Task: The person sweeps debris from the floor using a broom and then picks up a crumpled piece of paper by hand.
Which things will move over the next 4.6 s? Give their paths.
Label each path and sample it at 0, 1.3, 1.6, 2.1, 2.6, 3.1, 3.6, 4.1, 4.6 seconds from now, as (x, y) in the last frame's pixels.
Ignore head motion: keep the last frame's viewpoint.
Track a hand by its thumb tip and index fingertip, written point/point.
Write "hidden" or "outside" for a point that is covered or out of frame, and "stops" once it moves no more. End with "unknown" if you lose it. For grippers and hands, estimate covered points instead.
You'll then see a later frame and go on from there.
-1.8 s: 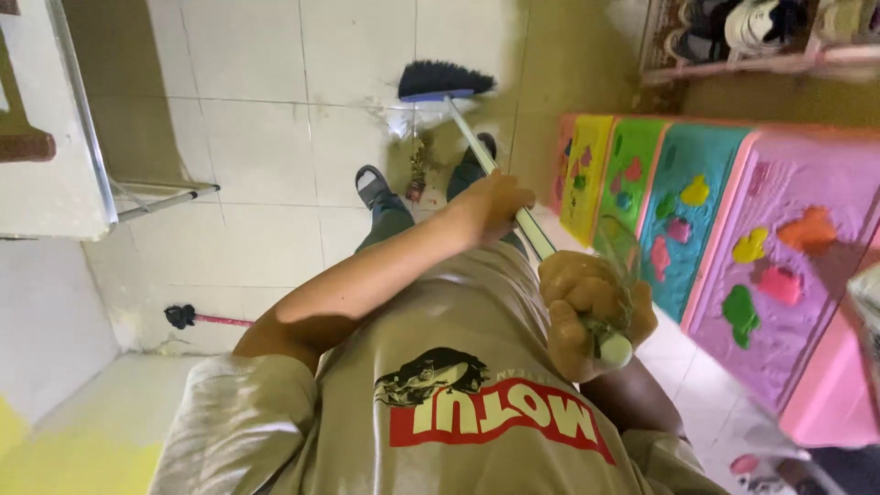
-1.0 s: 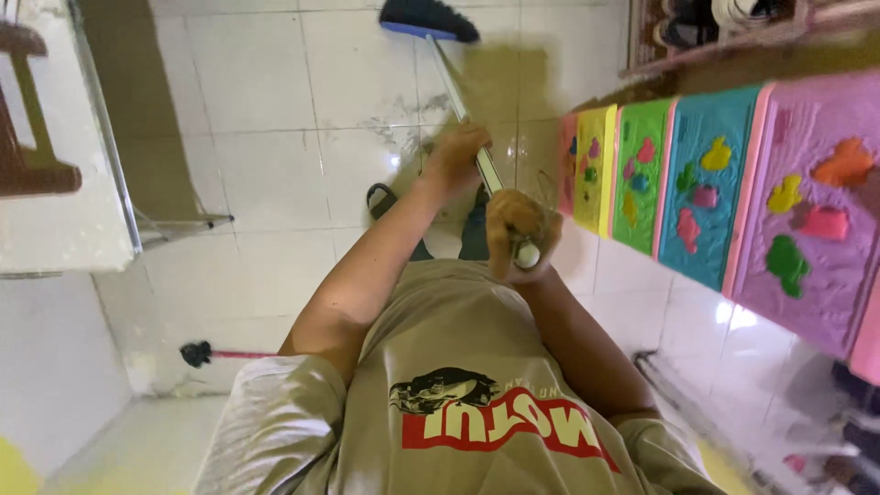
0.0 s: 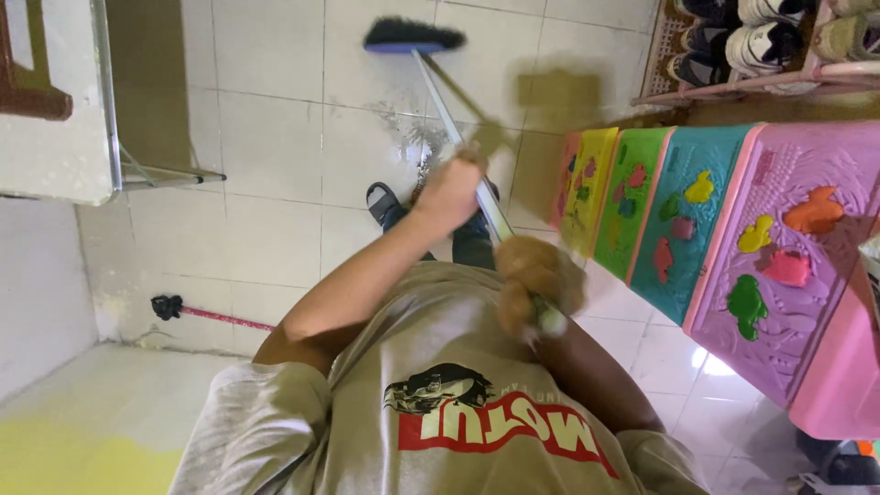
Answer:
broom with black bristles: (451, 131) (367, 146) (369, 151) (438, 232) (396, 216) (409, 247) (465, 308) (486, 259) (498, 239)
left hand: (475, 186)/(477, 180) (424, 185)/(423, 163) (401, 177)/(407, 157) (485, 250)/(490, 225) (458, 233)/(463, 210) (421, 229)/(419, 215) (520, 299)/(527, 280) (514, 267)/(530, 253) (520, 258)/(528, 251)
right hand: (515, 276)/(516, 280) (416, 283)/(425, 289) (405, 254)/(414, 257) (523, 333)/(545, 334) (491, 364)/(499, 366) (416, 321)/(427, 324) (562, 459)/(584, 457) (568, 416)/(586, 410) (574, 367)/(578, 373)

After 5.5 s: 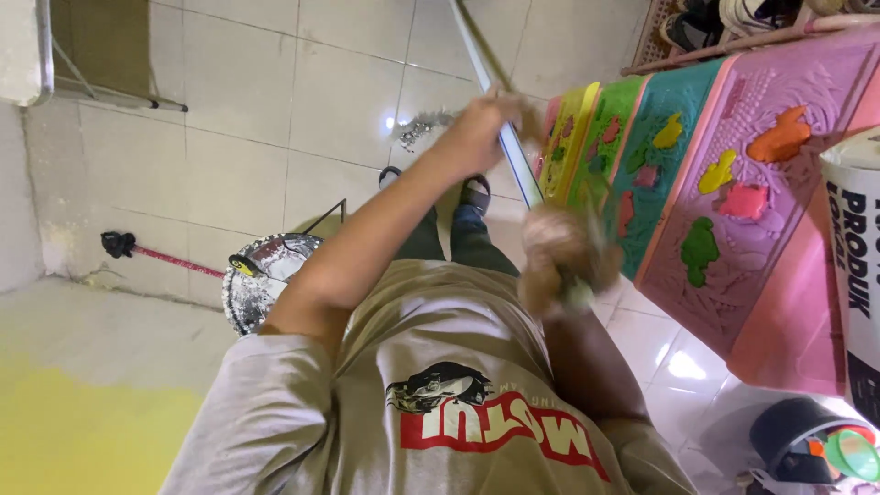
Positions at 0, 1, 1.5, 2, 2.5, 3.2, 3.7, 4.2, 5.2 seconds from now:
broom with black bristles: (488, 89) (505, 141) (489, 148) (511, 222) (471, 207) (447, 229) (418, 213) (448, 259) (489, 285)
left hand: (515, 142)/(516, 134) (515, 194)/(530, 178) (493, 163)/(496, 151) (534, 255)/(551, 240) (467, 194)/(469, 175) (494, 268)/(496, 251) (423, 189)/(420, 182) (490, 272)/(492, 258) (473, 250)/(469, 248)
right hand: (537, 249)/(536, 248) (583, 304)/(577, 308) (549, 213)/(551, 226) (604, 366)/(598, 358) (499, 310)/(524, 313) (548, 388)/(564, 390) (450, 328)/(459, 323) (532, 404)/(535, 402) (488, 401)/(502, 393)

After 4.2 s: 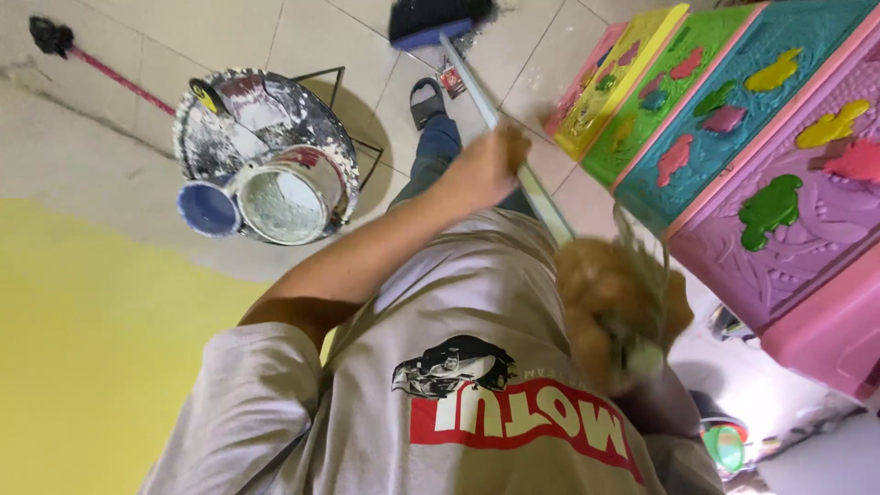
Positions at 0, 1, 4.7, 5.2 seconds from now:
broom with black bristles: (488, 117) (514, 176) (528, 226) (456, 268)
left hand: (513, 166)/(520, 151) (492, 142)/(487, 138) unknown
right hand: (576, 307)/(586, 304) (496, 298)/(515, 294) (568, 274)/(574, 285) (534, 463)/(542, 469)

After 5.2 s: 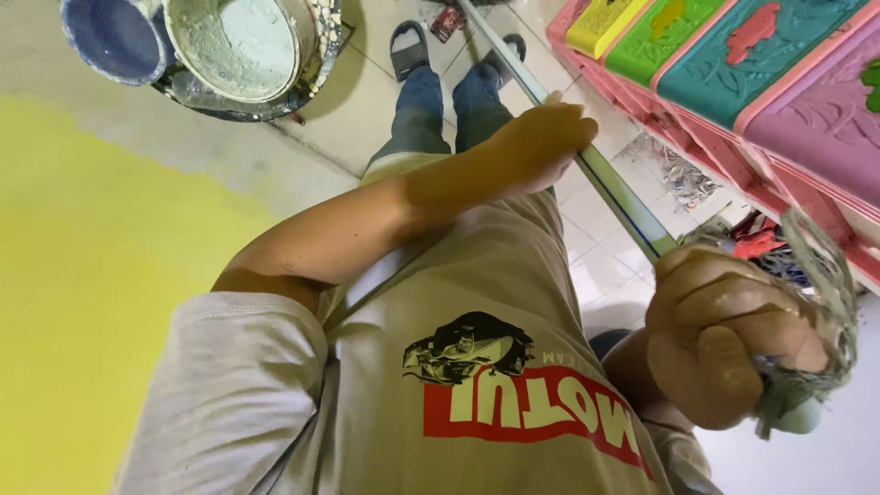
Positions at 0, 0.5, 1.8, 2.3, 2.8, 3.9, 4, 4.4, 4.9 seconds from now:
broom with black bristles: (543, 103) (589, 112) (570, 261) (536, 220) (539, 265) (576, 269) (577, 290) (615, 289) (637, 231)
left hand: (573, 144)/(583, 140) (567, 73)/(582, 56) (551, 186)/(556, 178) (531, 188)/(533, 180) (576, 264)/(582, 255) (570, 243)/(583, 234) (566, 264)/(580, 253) (587, 225)/(609, 220) (604, 164)/(613, 156)
right hand: (716, 335)/(721, 345) (633, 232)/(644, 245) (620, 418)/(623, 417) (642, 313)/(616, 302) (684, 435)/(690, 431) (659, 428)/(661, 432) (653, 455)/(655, 458) (674, 463)/(680, 455) (707, 372)/(701, 358)

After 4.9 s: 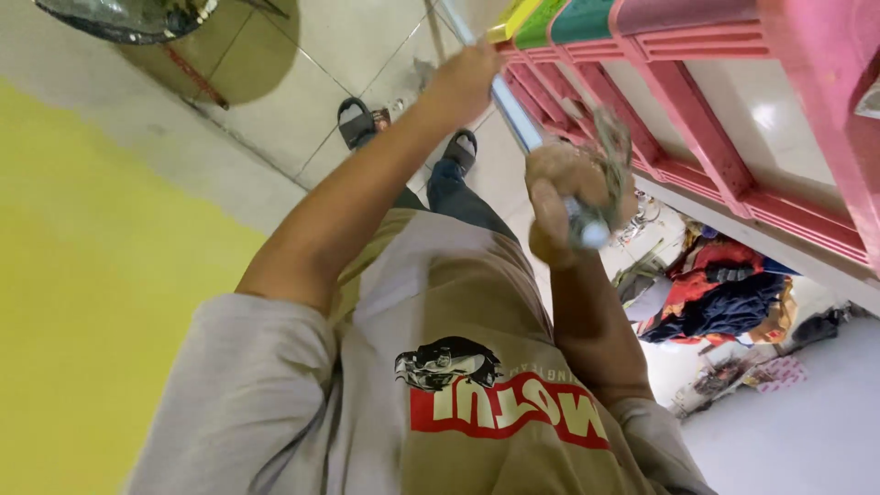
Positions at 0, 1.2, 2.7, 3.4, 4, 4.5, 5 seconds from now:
broom with black bristles: (506, 102) (496, 92) (530, 222) (433, 199) (522, 295) (556, 304) (522, 272)
left hand: (492, 81)/(501, 73) (479, 93)/(492, 85) (533, 206)/(535, 197) (444, 155)/(437, 150) (535, 252)/(533, 245) (545, 248)/(549, 241) (497, 221)/(498, 214)
right hand: (556, 192)/(552, 184) (573, 159)/(572, 176) (599, 319)/(602, 323) (463, 310)/(474, 316) (597, 450)/(615, 434) (664, 454)/(671, 442) (582, 374)/(588, 377)

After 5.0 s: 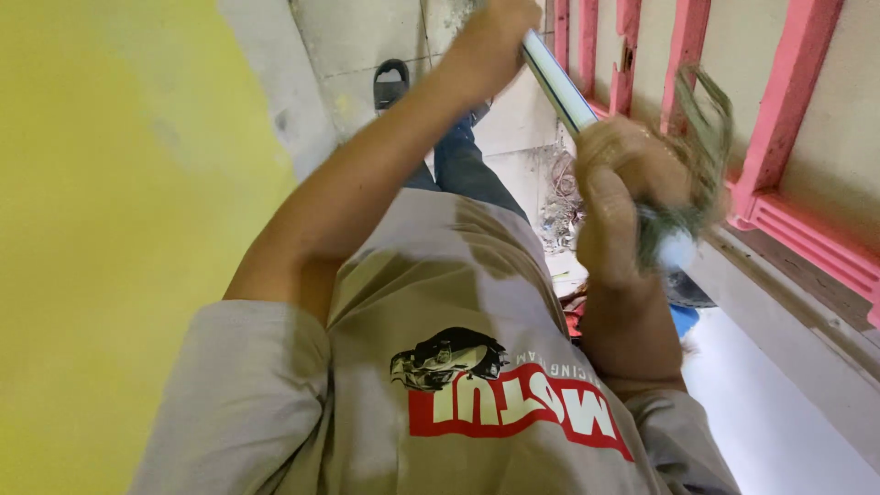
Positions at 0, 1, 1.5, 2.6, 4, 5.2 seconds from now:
broom with black bristles: (547, 71) (598, 73) (550, 191) (616, 189) (516, 178) (496, 294)
right hand: (600, 184)/(604, 194) (632, 168)/(630, 178) (663, 348)/(660, 353) (717, 317)/(710, 323) (542, 275)/(534, 285) (514, 379)/(520, 390)

